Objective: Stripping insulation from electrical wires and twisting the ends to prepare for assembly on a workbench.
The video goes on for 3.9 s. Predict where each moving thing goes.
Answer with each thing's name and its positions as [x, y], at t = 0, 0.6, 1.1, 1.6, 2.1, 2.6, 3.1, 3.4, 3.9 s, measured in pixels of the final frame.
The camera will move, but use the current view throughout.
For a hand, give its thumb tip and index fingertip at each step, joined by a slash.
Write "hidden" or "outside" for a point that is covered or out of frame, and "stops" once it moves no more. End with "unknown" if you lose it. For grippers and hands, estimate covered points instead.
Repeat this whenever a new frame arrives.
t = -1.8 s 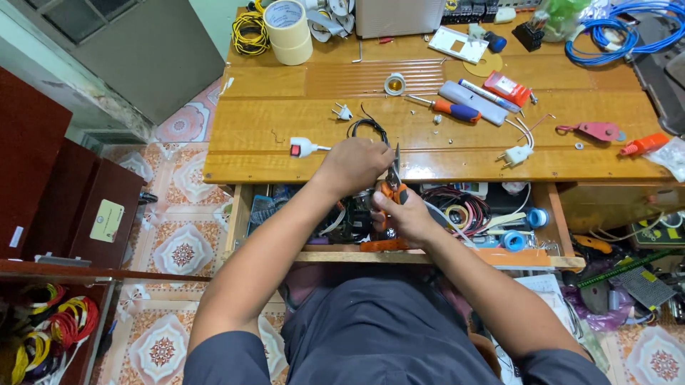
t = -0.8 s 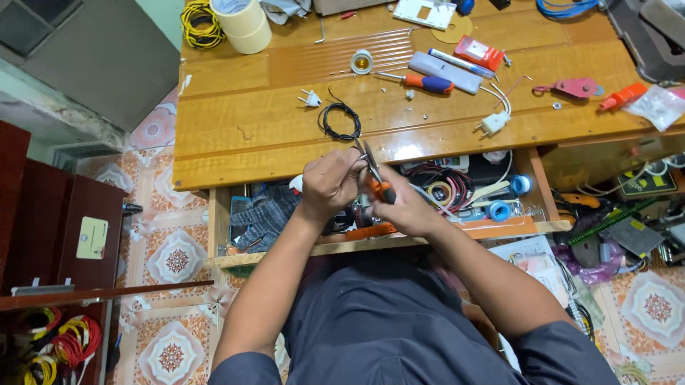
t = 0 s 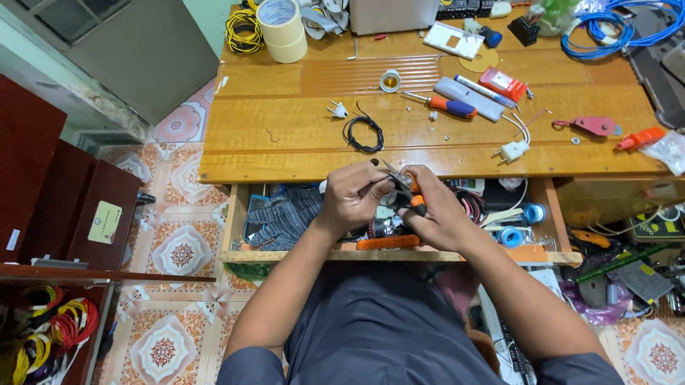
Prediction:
orange-handled snips: [405, 189] [402, 138] [419, 126] [426, 130] [416, 141] [419, 132] [424, 125] stops
short cord with white red-switch plug: [325, 187] [318, 142] [370, 115] [374, 126] [376, 134] [381, 128] [383, 135] [381, 140] [378, 144]
left hand: [397, 180]/[392, 185] [399, 119]/[392, 120] [387, 108]/[388, 111] [382, 127]/[388, 128] [390, 136]/[396, 133] [400, 128]/[400, 122] [400, 130]/[400, 122] [399, 130]/[399, 122] [394, 132]/[395, 125]
right hand: [404, 211]/[400, 170] [403, 180]/[380, 143] [412, 143]/[408, 105] [431, 143]/[421, 98] [423, 149]/[409, 110] [431, 148]/[420, 99] [429, 139]/[429, 93] [436, 138]/[432, 90] [439, 137]/[438, 88]

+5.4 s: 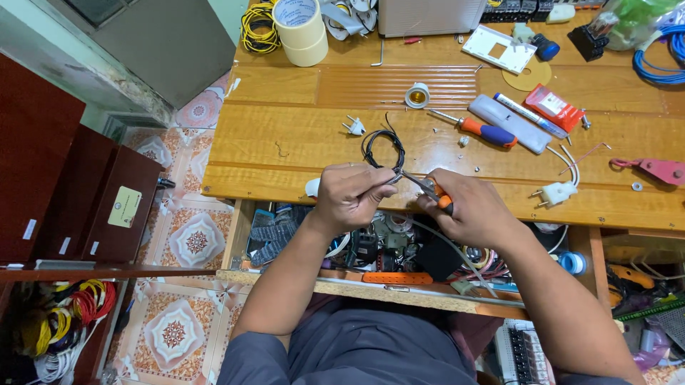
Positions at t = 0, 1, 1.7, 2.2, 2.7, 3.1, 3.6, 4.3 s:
orange-handled snips: [430, 189] [427, 181] [431, 177] [432, 175] [432, 178] [428, 183] [424, 186] [433, 177]
short cord with white red-switch plug: [355, 187] [362, 175] [375, 175] [354, 161] [356, 159] [365, 163] [377, 167] [336, 151]
right hand: [426, 204]/[429, 193] [421, 196]/[419, 170] [419, 184]/[421, 162] [420, 184]/[423, 160] [423, 185]/[422, 165] [418, 188]/[417, 170] [412, 195]/[412, 176] [439, 192]/[432, 152]

